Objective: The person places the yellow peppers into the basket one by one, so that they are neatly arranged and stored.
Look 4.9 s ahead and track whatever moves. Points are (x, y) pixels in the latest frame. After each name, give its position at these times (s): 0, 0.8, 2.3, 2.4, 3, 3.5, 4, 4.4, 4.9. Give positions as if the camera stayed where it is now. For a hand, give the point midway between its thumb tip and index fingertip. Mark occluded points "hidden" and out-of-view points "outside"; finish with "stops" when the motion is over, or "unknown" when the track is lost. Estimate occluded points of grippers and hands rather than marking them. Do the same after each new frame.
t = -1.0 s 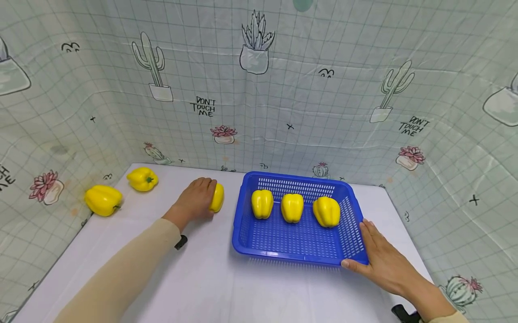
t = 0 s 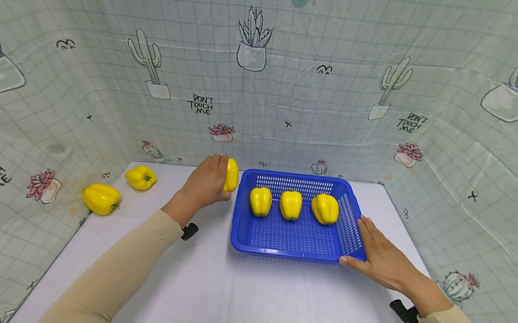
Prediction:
yellow bell pepper: (230, 175) (327, 222) (338, 237) (339, 237) (339, 238) (339, 237) (337, 238) (331, 238) (331, 238)
left hand: (232, 175) (325, 223) (339, 234) (340, 234) (341, 234) (343, 234) (342, 227) (330, 217) (315, 209)

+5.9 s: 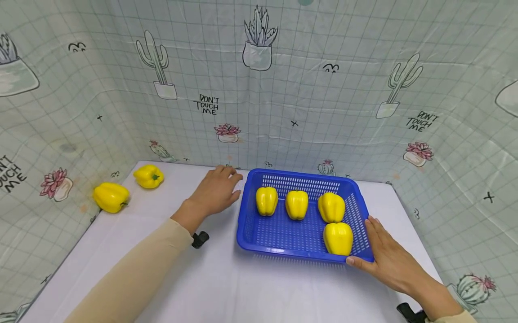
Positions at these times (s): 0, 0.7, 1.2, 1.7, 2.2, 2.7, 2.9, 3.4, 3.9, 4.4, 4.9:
yellow bell pepper: (149, 177) (149, 177) (154, 176) (157, 176) (158, 177) (171, 179) (182, 180) (206, 191) (216, 204) (217, 207) (214, 211)
left hand: (243, 184) (179, 170) (164, 172) (159, 173) (156, 175) (175, 180) (185, 182) (209, 192) (218, 202) (221, 205) (216, 210)

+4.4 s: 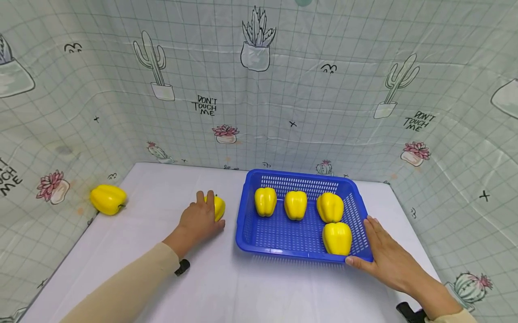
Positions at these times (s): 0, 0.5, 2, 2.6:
yellow bell pepper: (216, 208) (213, 212) (221, 192) (269, 195)
left hand: (220, 206) (214, 211) (222, 192) (269, 195)

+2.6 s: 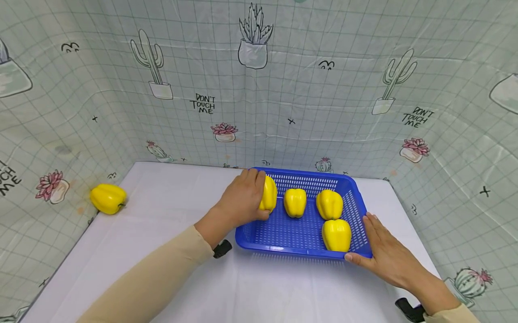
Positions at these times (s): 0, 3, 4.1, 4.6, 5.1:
yellow bell pepper: (268, 193) (303, 231) stops
left hand: (268, 192) (308, 229) (310, 224) (306, 219) (282, 207)

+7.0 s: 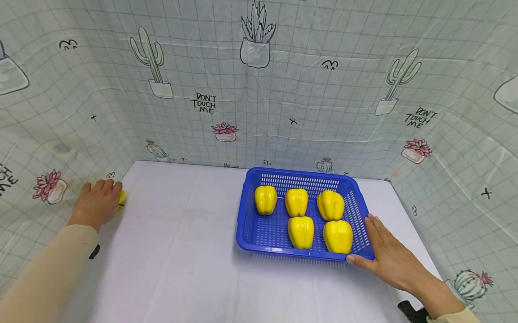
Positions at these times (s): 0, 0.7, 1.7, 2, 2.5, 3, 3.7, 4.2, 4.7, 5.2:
yellow bell pepper: (118, 199) (118, 201) (179, 193) (194, 197) (204, 208) (208, 215) (206, 220) (205, 215) (214, 203) (237, 193)
left hand: (120, 194) (120, 196) (180, 195) (195, 198) (205, 206) (209, 212) (206, 214) (208, 213) (216, 201) (239, 190)

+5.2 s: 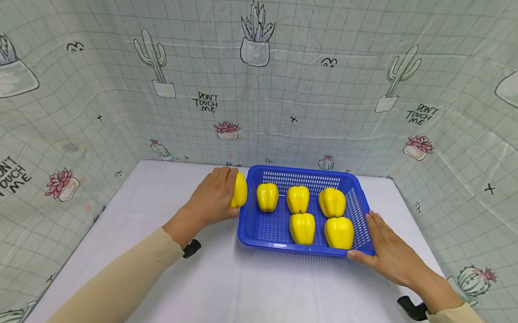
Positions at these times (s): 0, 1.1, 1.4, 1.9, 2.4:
yellow bell pepper: (238, 189) (272, 220) (271, 223) stops
left hand: (240, 188) (276, 216) (275, 220) stops

